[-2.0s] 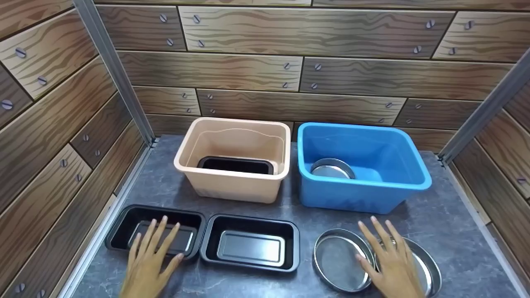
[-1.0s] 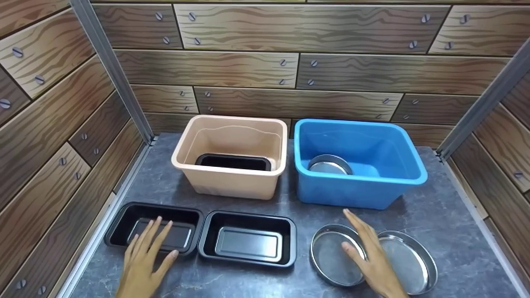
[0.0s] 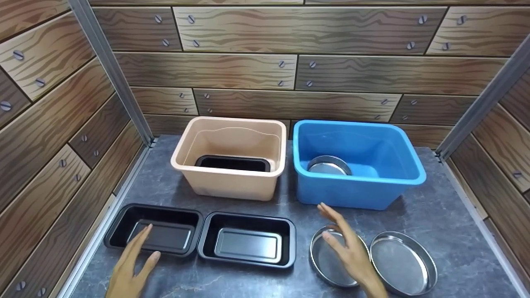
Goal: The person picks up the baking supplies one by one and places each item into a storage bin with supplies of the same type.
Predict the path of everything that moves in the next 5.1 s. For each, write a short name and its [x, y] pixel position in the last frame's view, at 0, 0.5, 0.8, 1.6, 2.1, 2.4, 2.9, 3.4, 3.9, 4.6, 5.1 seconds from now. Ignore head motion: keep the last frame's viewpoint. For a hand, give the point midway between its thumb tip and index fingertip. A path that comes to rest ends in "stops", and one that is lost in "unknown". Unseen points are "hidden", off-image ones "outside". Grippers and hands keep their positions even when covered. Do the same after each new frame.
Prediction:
left hand: [166, 240] [152, 239] [145, 240] [127, 241] [118, 243] [115, 245] [116, 245] [121, 241] [127, 238] [132, 234] [134, 234]
right hand: [329, 220] [318, 215] [314, 212] [306, 204] [301, 199] [296, 195] [294, 189] [287, 183] [285, 178] [284, 171] [283, 169]

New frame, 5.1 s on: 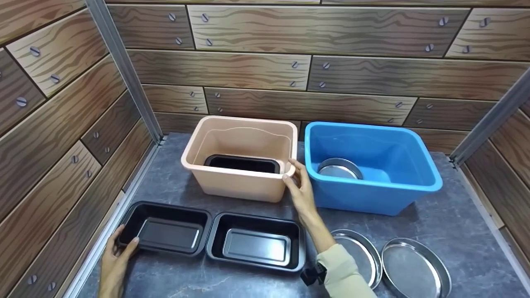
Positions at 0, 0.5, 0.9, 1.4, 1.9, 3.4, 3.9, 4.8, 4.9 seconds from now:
black rectangular loaf pan: [164, 228] [163, 229] [163, 228] [163, 228] [161, 226] [154, 206] [156, 196] [172, 169] [174, 167]
left hand: [143, 231] [143, 232] [142, 232] [141, 234] [138, 237] [123, 222] [125, 213] [141, 185] [144, 183]

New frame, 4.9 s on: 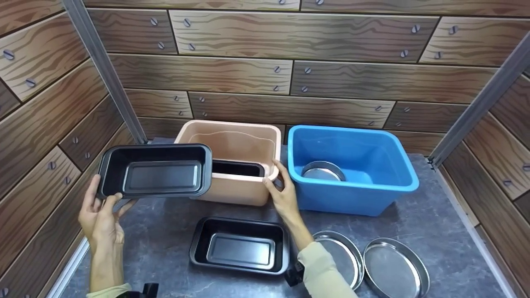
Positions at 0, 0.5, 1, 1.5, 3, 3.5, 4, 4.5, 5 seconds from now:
black rectangular loaf pan: [155, 171] [165, 165] [175, 159] [184, 154] [208, 152] [207, 156] [209, 157] [212, 158] [217, 163]
left hand: [124, 188] [135, 181] [145, 174] [155, 168] [184, 159] [187, 157] [192, 157] [196, 158] [196, 160]

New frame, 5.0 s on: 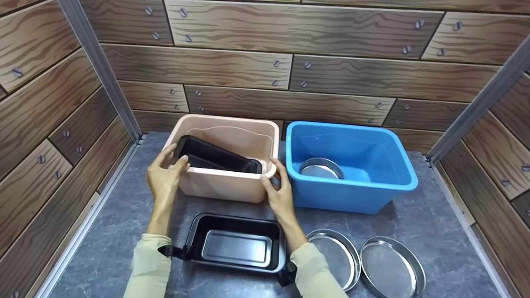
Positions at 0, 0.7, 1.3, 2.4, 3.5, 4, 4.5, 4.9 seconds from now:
black rectangular loaf pan: [214, 159] [227, 165] stops
left hand: [192, 156] [192, 157] [194, 163] [194, 177] [195, 204] [194, 217] [193, 226] [196, 231]

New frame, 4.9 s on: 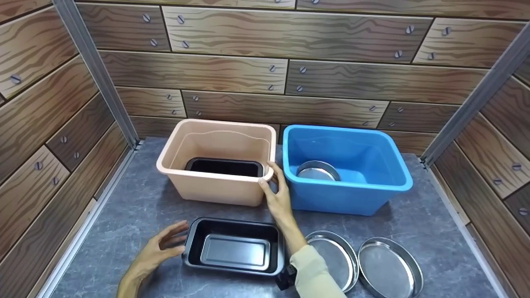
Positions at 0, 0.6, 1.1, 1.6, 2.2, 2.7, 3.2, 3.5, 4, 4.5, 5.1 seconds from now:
black rectangular loaf pan: [234, 246] [234, 246] [233, 246] [233, 247] [234, 246] [235, 245] [236, 244] [234, 243] [227, 239] [221, 236] [218, 231]
left hand: [194, 235] [200, 238] [202, 238] [203, 237] [203, 237] [204, 235] [205, 233] [203, 232] [193, 230] [187, 228] [182, 225]

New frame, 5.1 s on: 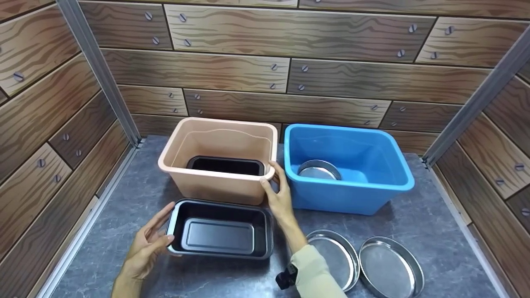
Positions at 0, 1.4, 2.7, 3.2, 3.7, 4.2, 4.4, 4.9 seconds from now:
black rectangular loaf pan: [219, 229] [203, 223] [192, 184] [187, 167] [189, 154] [195, 150] [198, 148] [207, 144]
left hand: [183, 223] [161, 221] [146, 192] [145, 181] [152, 169] [160, 161] [165, 158] [175, 154]

